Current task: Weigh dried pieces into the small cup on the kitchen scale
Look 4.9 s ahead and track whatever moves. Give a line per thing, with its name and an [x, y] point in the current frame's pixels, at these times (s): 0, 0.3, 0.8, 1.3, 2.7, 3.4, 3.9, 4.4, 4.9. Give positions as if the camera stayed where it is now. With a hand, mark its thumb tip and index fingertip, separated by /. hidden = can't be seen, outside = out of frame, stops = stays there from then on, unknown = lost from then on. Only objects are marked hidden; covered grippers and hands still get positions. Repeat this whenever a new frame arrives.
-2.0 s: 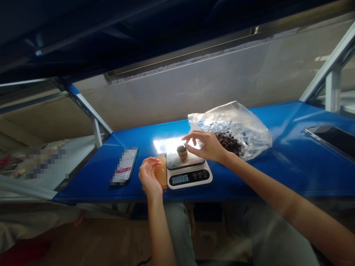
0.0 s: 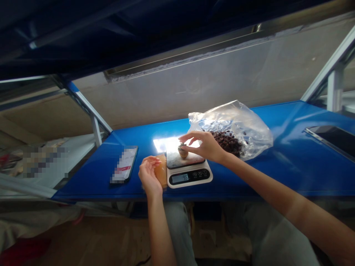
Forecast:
right hand: [182, 147]/[178, 142] [183, 146]/[179, 143] [182, 147]/[176, 143] [182, 147]/[177, 145] [209, 111]/[211, 111] [212, 128]/[208, 122] [210, 133]/[206, 128] [208, 139]/[206, 132] [208, 131]/[205, 127]

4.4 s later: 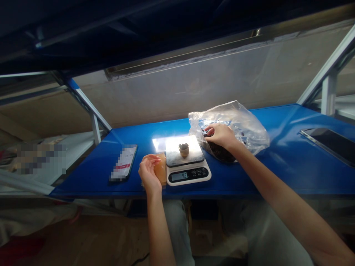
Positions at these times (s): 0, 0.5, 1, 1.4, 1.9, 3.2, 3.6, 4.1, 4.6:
right hand: [207, 139]/[205, 132] [207, 131]/[204, 127] [206, 137]/[202, 132] [206, 136]/[202, 130] [206, 137]/[203, 131] [208, 132]/[203, 125] [210, 128]/[203, 123] [204, 128]/[203, 126] [205, 129]/[203, 125]

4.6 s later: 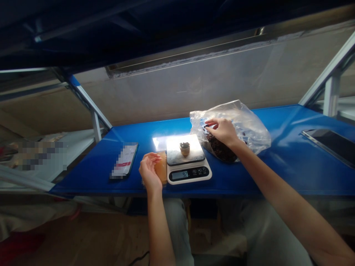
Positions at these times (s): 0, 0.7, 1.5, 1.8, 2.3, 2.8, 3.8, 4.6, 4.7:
right hand: [206, 128]/[204, 124] [204, 128]/[204, 125] [204, 127]/[206, 125] [204, 126]/[208, 126] [207, 124]/[206, 124] [205, 125]/[206, 126] [210, 126]/[206, 120] [209, 123]/[204, 121] [210, 122]/[204, 120]

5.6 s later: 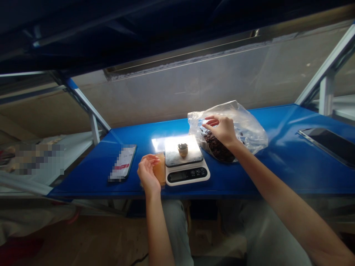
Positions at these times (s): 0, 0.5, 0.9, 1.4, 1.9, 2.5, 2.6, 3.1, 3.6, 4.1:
dark dried piece: hidden [212, 108] [184, 138] hidden hidden hidden hidden hidden hidden hidden
right hand: [202, 125]/[203, 120] [212, 109]/[211, 109] [185, 140]/[178, 138] [183, 144]/[175, 139] [181, 154]/[174, 136] [182, 151]/[173, 131] [182, 152]/[173, 131] [182, 153]/[173, 136] [181, 151]/[176, 137] [186, 139]/[184, 135]

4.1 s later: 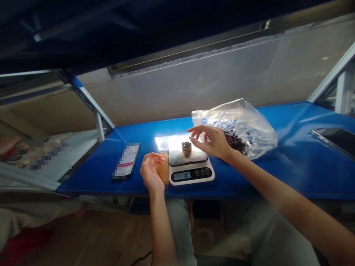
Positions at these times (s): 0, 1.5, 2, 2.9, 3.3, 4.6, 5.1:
small clear zip bag: [158, 161] [145, 162] [200, 171] [220, 167] [257, 157] [240, 167] [216, 161]
left hand: [149, 158]/[157, 156] [142, 158]/[146, 157] [193, 168]/[207, 170] [216, 181]/[234, 164] [271, 166]/[265, 165] [242, 162]/[245, 172] [221, 164]/[227, 174]
right hand: [190, 138]/[188, 134] [206, 131]/[203, 132] [204, 170]/[199, 172] [229, 169]/[237, 168] [259, 162]/[256, 159] [247, 170]/[245, 148] unknown

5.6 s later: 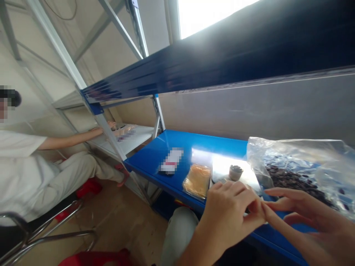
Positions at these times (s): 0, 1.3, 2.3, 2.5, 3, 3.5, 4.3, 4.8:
small metal cup: [235, 174] [235, 174] [235, 174] [233, 175] [240, 179] [250, 184] [242, 185] [244, 183]
small clear zip bag: [256, 196] hidden [217, 184] [226, 193] [224, 192] [225, 189] stops
left hand: [261, 207]/[253, 213] [328, 256]/[316, 232] [228, 188]/[224, 174] [239, 196]/[237, 182] [234, 192]/[234, 180] [238, 191]/[232, 174] [243, 193]/[230, 176] [233, 189]/[235, 177]
right hand: [258, 206]/[263, 198] [272, 210]/[265, 216] [237, 180]/[236, 163] [235, 179]/[237, 163] [237, 178]/[239, 162] [245, 189]/[249, 165] [237, 189]/[237, 175] [241, 191]/[239, 171]

